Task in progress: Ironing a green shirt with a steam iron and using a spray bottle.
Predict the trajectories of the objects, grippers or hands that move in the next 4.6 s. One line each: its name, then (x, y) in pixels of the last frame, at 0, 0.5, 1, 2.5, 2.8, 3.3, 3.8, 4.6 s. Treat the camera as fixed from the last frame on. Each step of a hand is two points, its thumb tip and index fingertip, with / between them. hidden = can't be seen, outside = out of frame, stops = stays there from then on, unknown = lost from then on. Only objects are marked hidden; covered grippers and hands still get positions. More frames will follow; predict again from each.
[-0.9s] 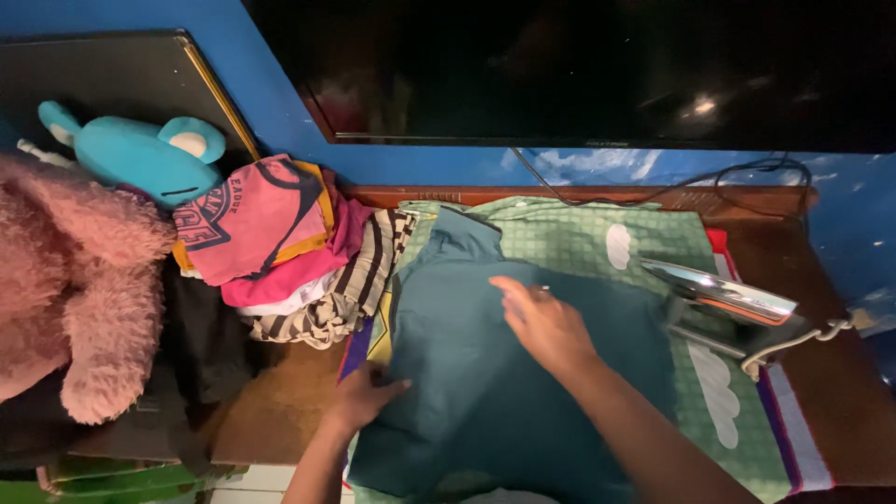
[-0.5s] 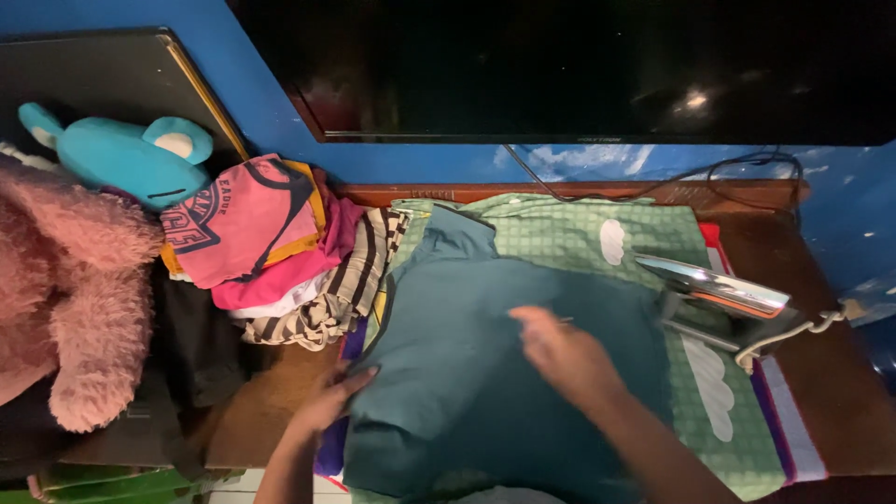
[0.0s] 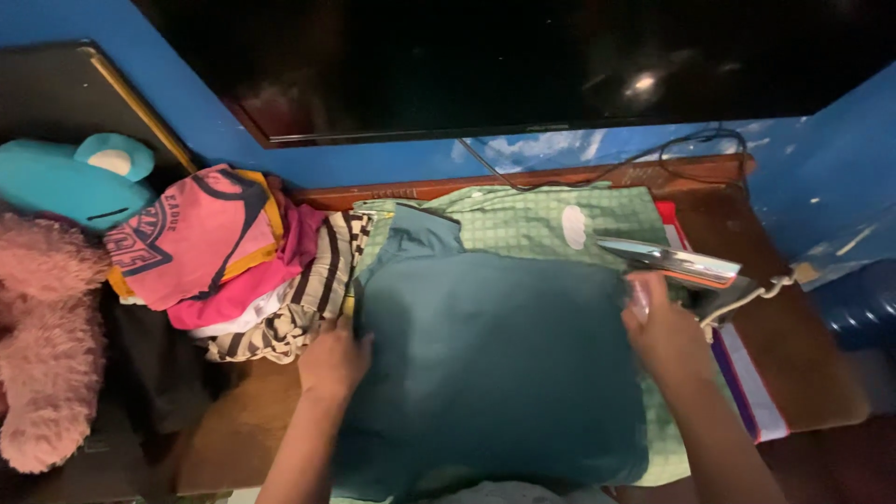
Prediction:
steam iron: (672, 270) (672, 270) (671, 272) (525, 320) (568, 345) (604, 325) (589, 325) (476, 353)
small pink spray bottle: (640, 301) (511, 307) (365, 237) (365, 262) stops
dark green shirt: (493, 361) (490, 365) (490, 365) (490, 365) (490, 365) (490, 365) (490, 365) (468, 374)
left hand: (372, 335)/(345, 315) (523, 344)/(513, 301) (369, 266)/(339, 226) (403, 317)/(410, 291) (412, 318)/(413, 286) (514, 315)/(509, 290) (510, 338)/(492, 300) (351, 365)/(327, 363)
right hand: (626, 308)/(638, 274) (505, 306)/(533, 247) (642, 312)/(653, 291) (502, 302)/(528, 295) (547, 338)/(573, 329) (583, 297)/(618, 298) (569, 322)/(598, 311) (468, 349)/(489, 329)

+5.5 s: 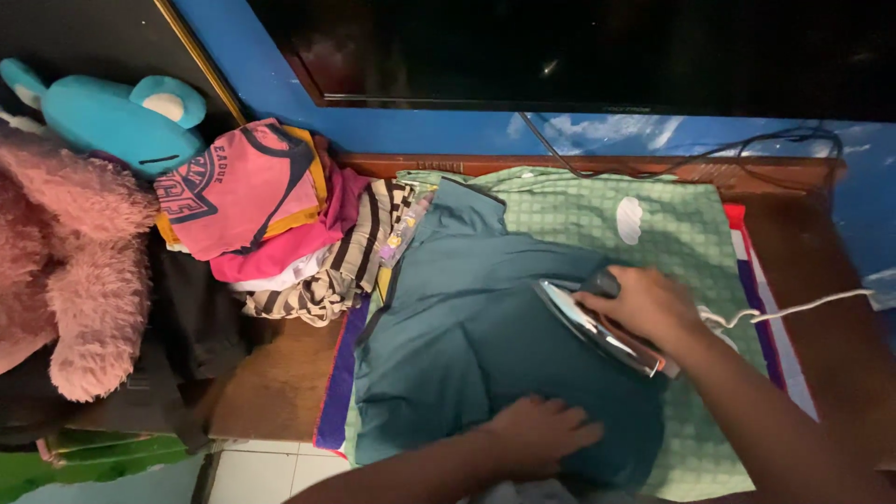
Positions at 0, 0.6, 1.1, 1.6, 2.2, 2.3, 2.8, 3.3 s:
steam iron: (599, 323) (598, 314) (567, 315) (556, 307) (489, 284) (486, 288) (455, 279) (483, 304)
dark green shirt: (504, 347) (511, 360) (510, 358) (496, 362) (497, 360) (495, 362) (506, 364) (506, 364)
left hand: (560, 471)/(594, 436) (612, 476)/(618, 441) (405, 351)/(367, 330) (365, 351)/(347, 354) (358, 354)/(338, 357) (358, 355)/(336, 355) (403, 309)/(382, 284) (394, 320)/(399, 294)
right hand: (574, 302)/(609, 296) (576, 301)/(610, 278) (544, 300)/(575, 276) (532, 292)/(566, 283) (469, 275)/(495, 261) (466, 277)/(491, 262) (436, 273)/(462, 258) (468, 298)/(493, 275)

